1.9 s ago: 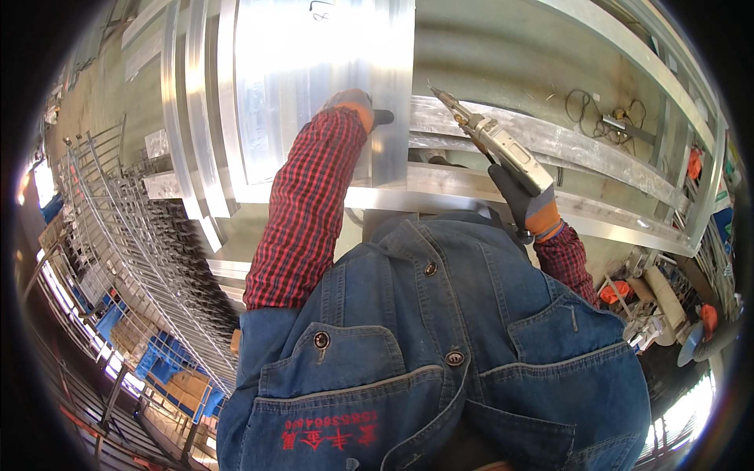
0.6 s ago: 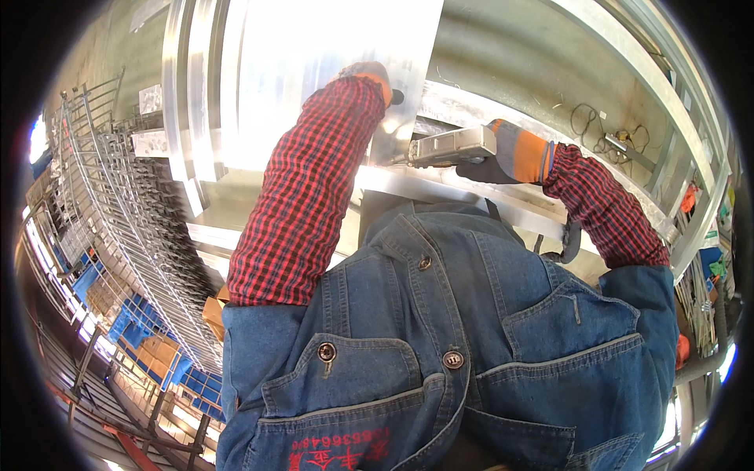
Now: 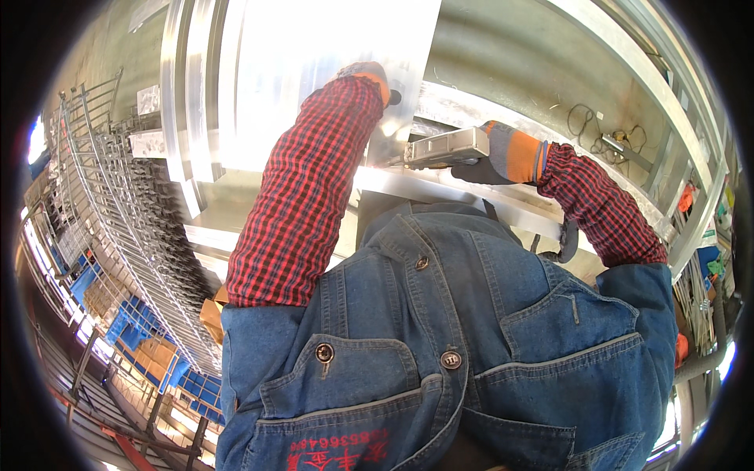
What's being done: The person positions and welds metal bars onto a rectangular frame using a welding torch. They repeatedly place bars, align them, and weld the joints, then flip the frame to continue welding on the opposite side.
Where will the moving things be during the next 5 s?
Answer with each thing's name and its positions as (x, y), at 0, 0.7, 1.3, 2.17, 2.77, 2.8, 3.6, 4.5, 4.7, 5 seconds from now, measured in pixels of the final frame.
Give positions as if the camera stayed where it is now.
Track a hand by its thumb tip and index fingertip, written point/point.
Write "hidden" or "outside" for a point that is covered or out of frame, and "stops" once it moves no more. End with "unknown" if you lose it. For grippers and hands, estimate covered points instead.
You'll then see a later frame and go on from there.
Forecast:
handheld welding torch: (445, 148) (445, 149) (448, 149) (455, 149) (530, 175) (532, 180) (467, 196) (591, 145) (587, 140) (585, 149)
aluminum bar: (196, 73) (196, 73) (196, 73) (196, 73) (196, 73) (196, 73) (202, 48) (249, 45) (278, 40) (312, 22)
left hand: (384, 100)/(373, 90) (379, 95)/(373, 90) (386, 98)/(371, 90) (372, 94)/(362, 91) (294, 80)/(289, 77) (264, 81)/(258, 80) (223, 109)/(196, 103) (256, 110)/(268, 102) (281, 107)/(304, 102) (308, 96)/(328, 94)
right hand: (459, 171)/(454, 157) (463, 172)/(457, 158) (465, 171)/(460, 157) (469, 173)/(472, 158) (516, 196)/(523, 175) (516, 198)/(523, 180) (457, 209)/(470, 195) (571, 134)/(589, 138) (565, 133)/(580, 136) (567, 144)/(589, 152)

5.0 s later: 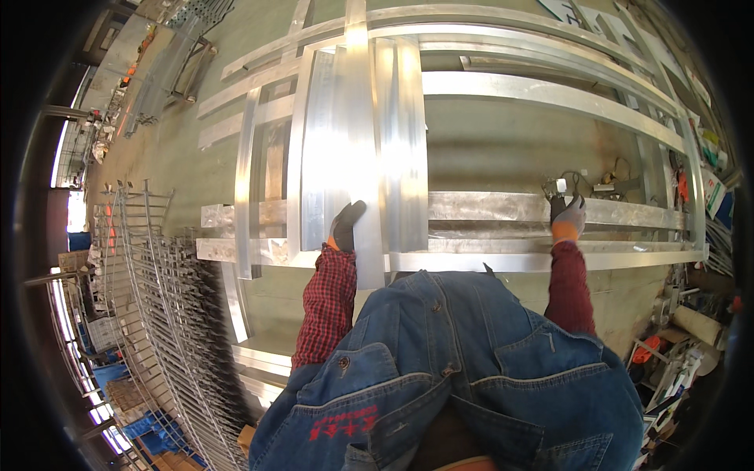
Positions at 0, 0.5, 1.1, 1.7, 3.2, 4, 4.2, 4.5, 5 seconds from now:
aluminum bar: (243, 174) (243, 174) (243, 174) (243, 174) (250, 180) (310, 168) (301, 169) (301, 165) (337, 159)
aluminum bar: (360, 147) (363, 170) (322, 168) (332, 164) (338, 159) stops
left hand: (359, 204)/(372, 205) (380, 217)/(386, 209) (342, 218)/(353, 208) (354, 217)/(366, 210) (276, 244)/(278, 241) (343, 236)/(353, 227) (332, 236)/(346, 234) (348, 237)/(354, 233) (339, 235)/(345, 233)
right hand: (550, 196)/(569, 193) (386, 256)/(388, 242) (415, 228)/(414, 230) (367, 258)/(372, 236) (388, 234)/(396, 225) (375, 259)/(373, 240) (384, 233)/(396, 209) (350, 266)/(360, 237) (368, 249)/(362, 228)

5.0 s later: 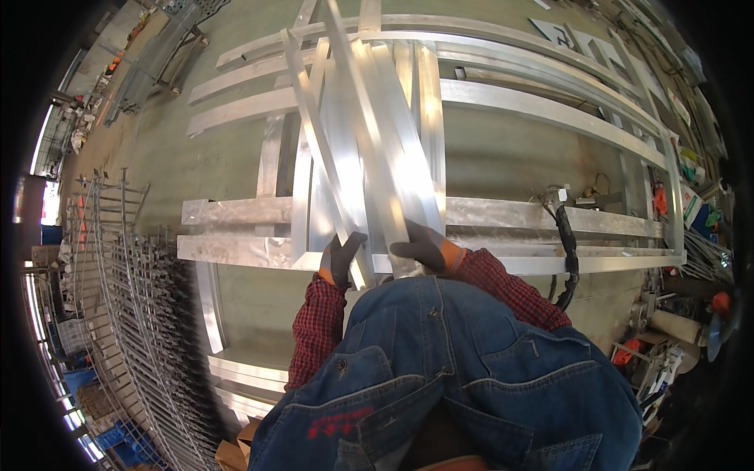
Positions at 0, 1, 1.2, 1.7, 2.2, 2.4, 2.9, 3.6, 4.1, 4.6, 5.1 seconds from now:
aluminum bar: (375, 147) (476, 127) (479, 134) (479, 136) (474, 138) (472, 138) (469, 156) (480, 157) stops
left hand: (355, 233)/(358, 233) (442, 215)/(437, 191) (445, 223)/(440, 208) (452, 205)/(437, 190) (453, 199)/(442, 199) (451, 199)/(440, 198) (436, 207)/(430, 204) (441, 206)/(430, 213) (439, 206)/(426, 208) stops
right hand: (395, 248)/(383, 226) (452, 233)/(465, 215) (451, 232)/(471, 214) (444, 234)/(471, 213) (444, 232)/(474, 209) (443, 232)/(472, 209) (461, 230)/(472, 214) (459, 234)/(457, 233) (456, 236)/(455, 235) (457, 236)/(456, 235) (528, 209)/(522, 208)

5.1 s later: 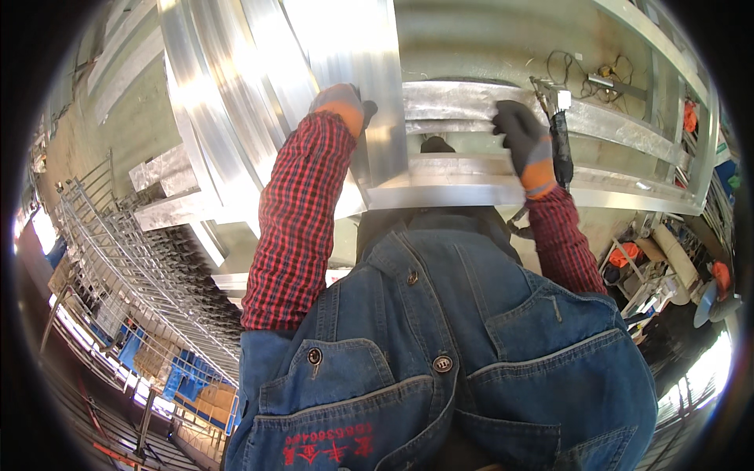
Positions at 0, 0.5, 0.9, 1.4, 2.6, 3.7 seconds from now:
handheld welding torch: (558, 107) (558, 107) (558, 107) (556, 101) (463, 135) (462, 121)
aluminum bar: (381, 65) (369, 27) (368, 26) (373, 44) (382, 69) (401, 57)
left hand: (373, 108)/(352, 108) (370, 109)/(352, 109) (365, 106)/(347, 108) (365, 102)/(346, 105) (372, 104)/(352, 107) (382, 108)/(373, 99)
right hand: (503, 114)/(496, 107) (503, 113)/(498, 103) (560, 125)/(578, 112) (541, 109)/(548, 109) (493, 153)/(477, 140) (508, 146)/(489, 128)

